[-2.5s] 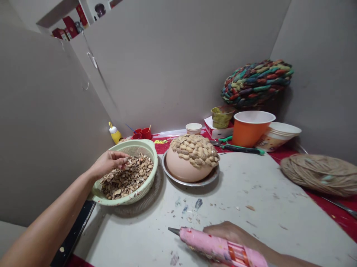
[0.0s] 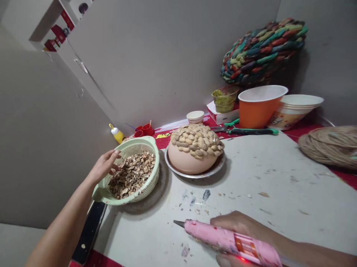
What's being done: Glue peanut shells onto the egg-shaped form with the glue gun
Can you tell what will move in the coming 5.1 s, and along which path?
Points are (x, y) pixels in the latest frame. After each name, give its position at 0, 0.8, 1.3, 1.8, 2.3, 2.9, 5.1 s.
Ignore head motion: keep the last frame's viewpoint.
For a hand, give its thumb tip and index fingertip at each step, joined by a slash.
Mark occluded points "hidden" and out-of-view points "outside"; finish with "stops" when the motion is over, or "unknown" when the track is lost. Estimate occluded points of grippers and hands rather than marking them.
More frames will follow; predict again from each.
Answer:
pink hot glue gun: hidden (233, 245) (234, 247) (245, 216) (248, 214) (244, 201) (254, 217)
left hand: (121, 152)/(123, 153) (103, 194)/(117, 187) (121, 220)/(120, 193) (112, 213)/(132, 183) (168, 214)/(182, 180) (153, 186)/(179, 175) (125, 162)/(121, 164)

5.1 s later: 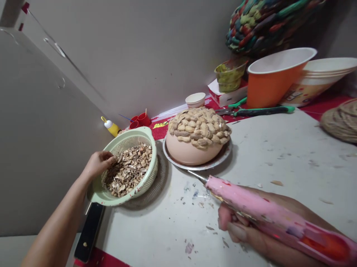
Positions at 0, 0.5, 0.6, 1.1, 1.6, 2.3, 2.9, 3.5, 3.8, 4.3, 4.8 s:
pink hot glue gun: (273, 219) (268, 219) (270, 216) (279, 198) (267, 177) (259, 171) (250, 182) (268, 186) (268, 179) (252, 182) (263, 170)
peanut shell: hidden hidden hidden (153, 170) (178, 176) (228, 188) (230, 199) (239, 207) (237, 202) (232, 198) (238, 205)
left hand: (119, 159)/(116, 161) (124, 160)/(121, 160) (122, 158)/(119, 158) (151, 175)/(148, 169) (209, 192)/(234, 191) (223, 193)/(215, 178) (237, 206)/(222, 189) (247, 218)/(229, 197) (241, 211)/(225, 194) (226, 199)/(210, 184) (244, 210)/(216, 192)

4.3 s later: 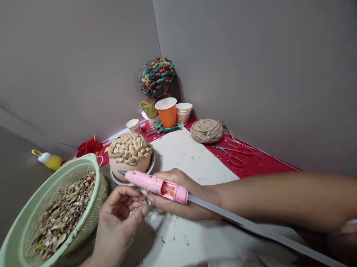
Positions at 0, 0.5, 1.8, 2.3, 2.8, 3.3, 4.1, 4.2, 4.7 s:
pink hot glue gun: (155, 186) (156, 176) (162, 184) (175, 182) (180, 167) (169, 184) (168, 200) stops
peanut shell: (148, 202) (145, 207) (106, 185) (109, 192) (108, 185) (114, 189) (119, 190) stops
left hand: (146, 206)/(136, 197) (145, 210)/(134, 203) (105, 185)/(96, 182) (108, 197)/(105, 186) (103, 191)/(101, 181) (109, 189)/(108, 179) (116, 189)/(113, 176) stops
right hand: (151, 204)/(157, 201) (145, 198)/(152, 209) (144, 206)/(155, 206) (148, 200)/(154, 201) (155, 186)/(167, 191) (152, 204)/(177, 196) (151, 219)/(172, 203) (151, 218)/(171, 202) (152, 216)/(170, 201)

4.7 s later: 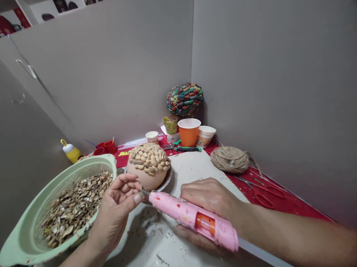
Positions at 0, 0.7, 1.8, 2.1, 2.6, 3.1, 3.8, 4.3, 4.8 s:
pink hot glue gun: (191, 217) (190, 216) (188, 214) (187, 214) (186, 217) (187, 221) (186, 222) (183, 221) (183, 218)
peanut shell: (142, 194) (143, 193) (142, 194) (141, 193) (138, 191) (137, 188) (139, 191) (137, 188) (136, 187)
left hand: (142, 192)/(135, 178) (141, 193)/(133, 179) (141, 194)/(132, 179) (139, 194)/(130, 178) (136, 190)/(128, 176) (135, 190)/(125, 176) (138, 193)/(128, 179) (134, 191)/(125, 179) (132, 190)/(123, 178)
right hand: (173, 229)/(192, 220) (172, 230)/(191, 218) (171, 223)/(191, 218) (171, 223)/(191, 217) (173, 221)/(190, 217) (172, 227)/(191, 219) (173, 229)/(189, 220) (176, 227)/(189, 219) (173, 225)/(190, 217)

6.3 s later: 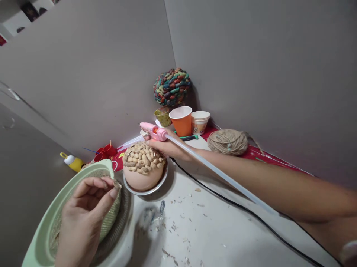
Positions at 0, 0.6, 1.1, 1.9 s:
pink hot glue gun: (153, 132) (156, 137) (161, 139) (157, 138)
peanut shell: (118, 185) (121, 188) (119, 195) (132, 179)
left hand: (115, 189)/(103, 188) (119, 190)/(109, 189) (120, 195)/(110, 193) (132, 178)/(124, 177)
right hand: (146, 142)/(148, 142) (149, 150)/(149, 145) stops

